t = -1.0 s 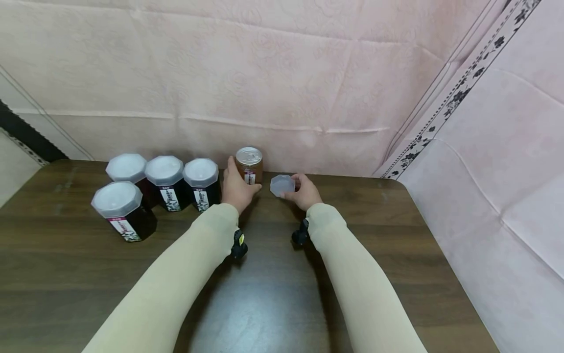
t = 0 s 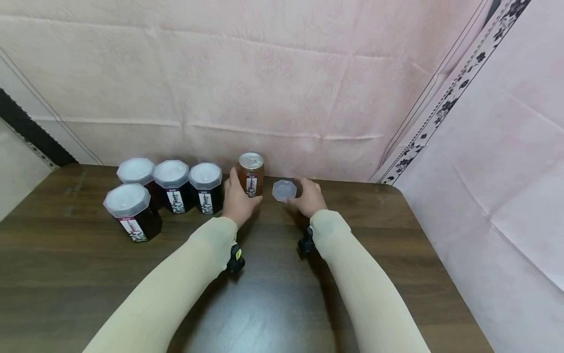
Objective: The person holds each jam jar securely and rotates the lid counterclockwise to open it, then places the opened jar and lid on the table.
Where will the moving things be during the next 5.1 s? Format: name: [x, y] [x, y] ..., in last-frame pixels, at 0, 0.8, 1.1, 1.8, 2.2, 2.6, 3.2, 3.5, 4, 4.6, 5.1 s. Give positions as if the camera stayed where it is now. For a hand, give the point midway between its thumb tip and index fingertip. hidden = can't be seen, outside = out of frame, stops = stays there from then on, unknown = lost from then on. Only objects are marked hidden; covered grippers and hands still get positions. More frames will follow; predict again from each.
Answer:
left hand: [246, 181] [253, 196] [254, 201] [246, 207] [238, 209] [221, 211] [191, 209] [172, 201] [145, 199] [120, 204] [113, 208]
right hand: [287, 188] [288, 192] [287, 194] [284, 198] [282, 199] [279, 201] [274, 203] [272, 204] [266, 205] [256, 208] [250, 209]

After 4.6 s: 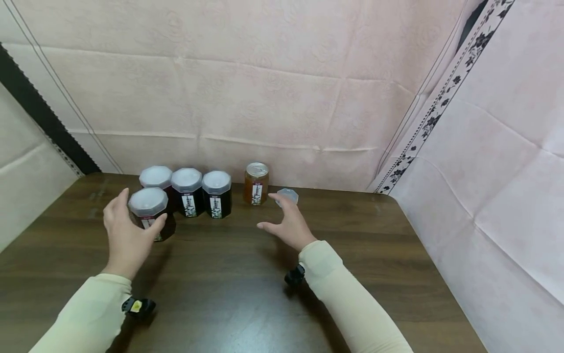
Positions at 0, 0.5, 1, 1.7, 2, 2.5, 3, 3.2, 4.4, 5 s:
dark jam jar with pink label: [156, 222] [156, 222] [156, 222] [156, 219] [156, 218] [156, 218] [155, 218] [156, 219] [173, 220] [184, 222]
translucent octagonal lid: [148, 201] [148, 201] [148, 201] [149, 200] [148, 200] [149, 200] [149, 200] [149, 201] [173, 200] [189, 203]
left hand: [144, 202] [137, 207] [142, 209] [149, 210] [152, 209] [152, 213] [152, 215] [154, 214] [173, 211] [183, 216]
right hand: [262, 209] [256, 210] [251, 211] [240, 212] [237, 213] [233, 214] [230, 215] [230, 214] [239, 215] [241, 213]

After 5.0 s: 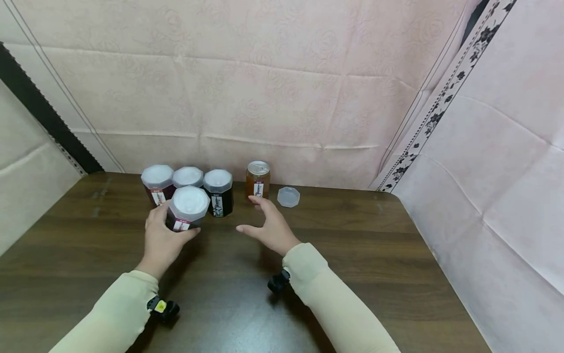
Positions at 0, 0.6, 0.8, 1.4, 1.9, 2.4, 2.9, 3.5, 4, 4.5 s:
dark jam jar with pink label: [184, 221] [199, 222] [204, 224] [219, 225] [228, 227] [235, 229] [241, 229] [243, 230] stops
translucent octagonal lid: [189, 202] [208, 207] [213, 210] [230, 213] [241, 216] [249, 218] [254, 220] [256, 220] stops
left hand: [185, 214] [199, 218] [203, 220] [217, 223] [226, 226] [235, 228] [241, 229] [243, 231] stops

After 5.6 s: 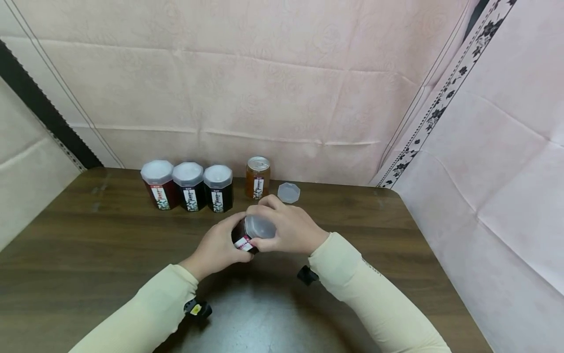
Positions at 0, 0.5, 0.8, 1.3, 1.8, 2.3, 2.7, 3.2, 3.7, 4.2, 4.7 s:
translucent octagonal lid: [260, 227] [261, 228] [262, 228] [263, 229] [265, 232] [267, 233] [267, 234] [266, 236] [267, 237] [278, 230] [279, 229]
right hand: [248, 229] [249, 229] [251, 230] [252, 231] [254, 234] [256, 235] [257, 236] [257, 239] [259, 239] [267, 233] [269, 231]

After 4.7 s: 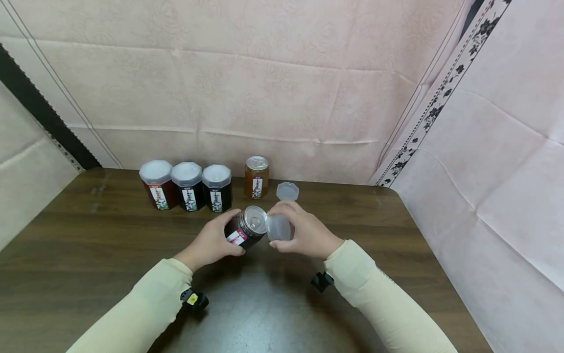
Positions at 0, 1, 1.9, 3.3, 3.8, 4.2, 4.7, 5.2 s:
dark jam jar with pink label: [246, 227] [249, 222] [251, 217] [252, 204] [255, 203] [256, 202] stops
translucent octagonal lid: [279, 227] [286, 224] [296, 218] [299, 214] [299, 213] [297, 211] stops
left hand: [242, 230] [244, 225] [246, 220] [249, 209] [252, 208] [252, 207] [252, 204] [251, 202]
right hand: [268, 230] [275, 226] [285, 218] [290, 213] [289, 212] [290, 208] stops

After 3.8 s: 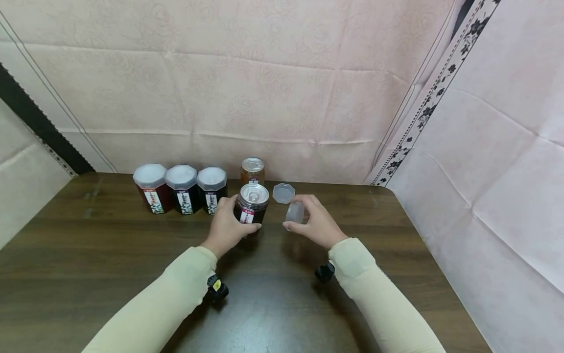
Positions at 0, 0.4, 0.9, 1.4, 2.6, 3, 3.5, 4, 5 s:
left hand: [248, 210] [248, 208] [248, 206] [247, 204] [250, 202] [251, 200] stops

